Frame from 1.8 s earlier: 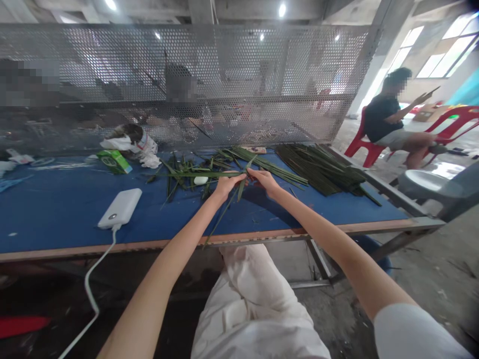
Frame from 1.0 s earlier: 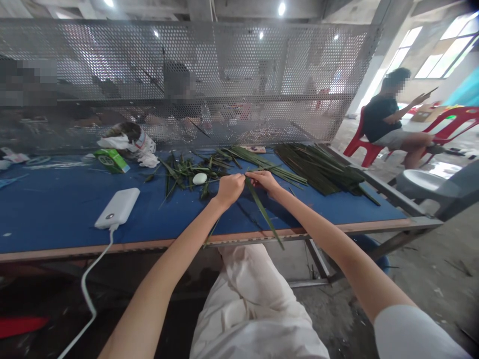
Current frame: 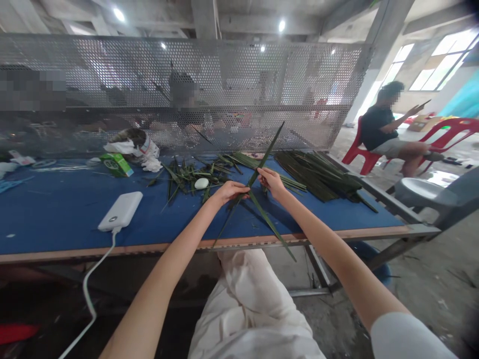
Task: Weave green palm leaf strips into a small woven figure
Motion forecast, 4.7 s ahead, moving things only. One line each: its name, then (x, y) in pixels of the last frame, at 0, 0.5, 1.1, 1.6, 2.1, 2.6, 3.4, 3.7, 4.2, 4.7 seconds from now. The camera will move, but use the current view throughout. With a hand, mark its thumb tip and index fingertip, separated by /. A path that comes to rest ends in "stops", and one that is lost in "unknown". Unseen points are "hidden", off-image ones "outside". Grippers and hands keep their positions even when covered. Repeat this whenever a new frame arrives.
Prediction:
woven green palm leaf figure with loose strips: (248, 188) (243, 183) (246, 184) (249, 184) (242, 180) stops
left hand: (252, 190)/(249, 190) (246, 183)/(244, 185) (250, 183)/(248, 185) (252, 186)/(251, 187) (247, 179)/(245, 182) (240, 174)/(239, 177) (241, 176)/(240, 177) (244, 178)/(244, 181) stops
right hand: (257, 167)/(258, 174) (254, 172)/(254, 174) (254, 174)/(260, 178) (245, 177)/(250, 184) (248, 181)/(241, 181) (245, 186)/(239, 175) (246, 184)/(239, 175) stops

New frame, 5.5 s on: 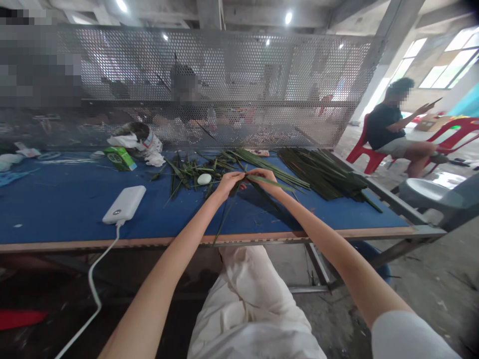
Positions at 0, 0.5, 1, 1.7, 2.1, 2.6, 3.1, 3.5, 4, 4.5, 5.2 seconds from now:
left hand: (246, 175)/(248, 177) (249, 178)/(251, 180) (254, 181)/(252, 183) unknown
right hand: (249, 176)/(247, 176) (249, 176)/(254, 177) (250, 178)/(254, 180) (245, 181)/(241, 174) (243, 184)/(245, 179) (246, 176)/(249, 178) (249, 175)/(249, 178) (250, 173)/(258, 182) (251, 171)/(257, 179) (251, 171)/(257, 177) (249, 173)/(254, 175)

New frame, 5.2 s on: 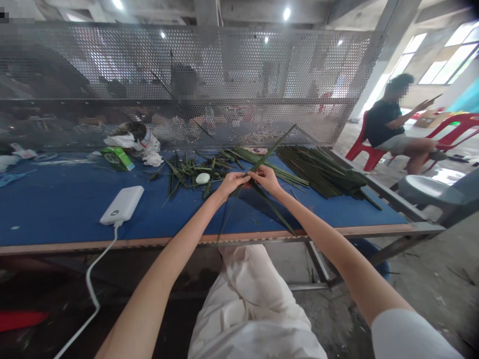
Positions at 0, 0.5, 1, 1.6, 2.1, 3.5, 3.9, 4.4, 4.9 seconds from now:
left hand: (254, 178)/(254, 178) (253, 178)/(253, 178) (252, 176)/(252, 182) (254, 177)/(251, 184) (255, 181)/(253, 183) (244, 169)/(245, 174) (253, 176)/(251, 181) stops
right hand: (247, 172)/(252, 174) (247, 174)/(250, 179) (248, 173)/(251, 179) (248, 173)/(252, 180) (249, 172)/(254, 180) (260, 165)/(257, 165) (251, 170)/(254, 173) (251, 171)/(252, 174) (249, 172)/(251, 176)

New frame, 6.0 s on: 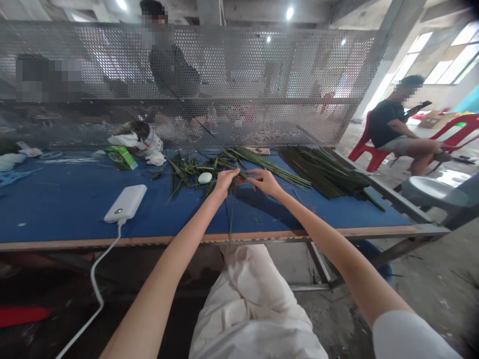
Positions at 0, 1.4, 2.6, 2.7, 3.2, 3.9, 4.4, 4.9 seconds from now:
woven green palm leaf figure with loose strips: (241, 176) (242, 174) (246, 173) (248, 175) (241, 173) (247, 178) (248, 176) (251, 174)
left hand: (242, 168)/(241, 174) (242, 167)/(242, 171) (249, 170)/(251, 176) (251, 172)/(251, 177) (242, 167)/(243, 173) (248, 174)/(249, 177) (250, 173)/(251, 176) (252, 173)/(252, 175)
right hand: (247, 179)/(245, 175) (247, 174)/(250, 186) (250, 172)/(253, 176) (250, 172)/(252, 177) (257, 166)/(253, 174) (249, 176)/(251, 176) (250, 172)/(253, 176) (250, 171)/(254, 175)

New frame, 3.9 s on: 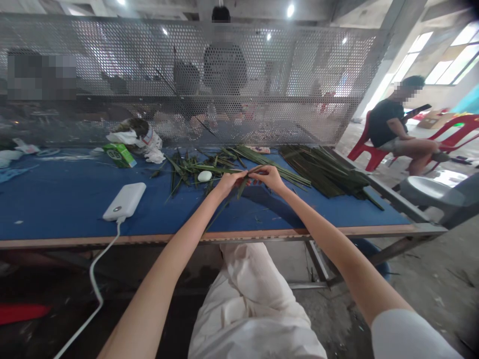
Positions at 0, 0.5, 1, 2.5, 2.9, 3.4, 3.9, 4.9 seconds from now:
right hand: (249, 175)/(250, 175) (250, 170)/(253, 175) (250, 170)/(254, 173) (251, 170)/(251, 173) (255, 165)/(252, 170) (251, 170)/(254, 178) (253, 171)/(259, 178) (261, 158)/(259, 165)

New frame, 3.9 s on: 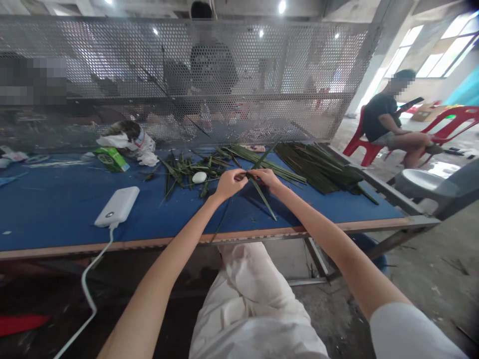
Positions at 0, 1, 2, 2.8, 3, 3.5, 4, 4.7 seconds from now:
left hand: (248, 178)/(250, 175) (244, 174)/(241, 176) (249, 175)/(249, 175) (247, 177)/(246, 179) (245, 174)/(246, 175) (243, 170)/(242, 173) (239, 168)/(238, 172) (242, 171)/(241, 174)
right hand: (248, 171)/(255, 178) (255, 157)/(254, 165) (247, 169)/(256, 175) (248, 174)/(249, 179) (248, 174)/(246, 178) (247, 172)/(246, 173) (243, 177)/(247, 178) (244, 178)/(239, 168)

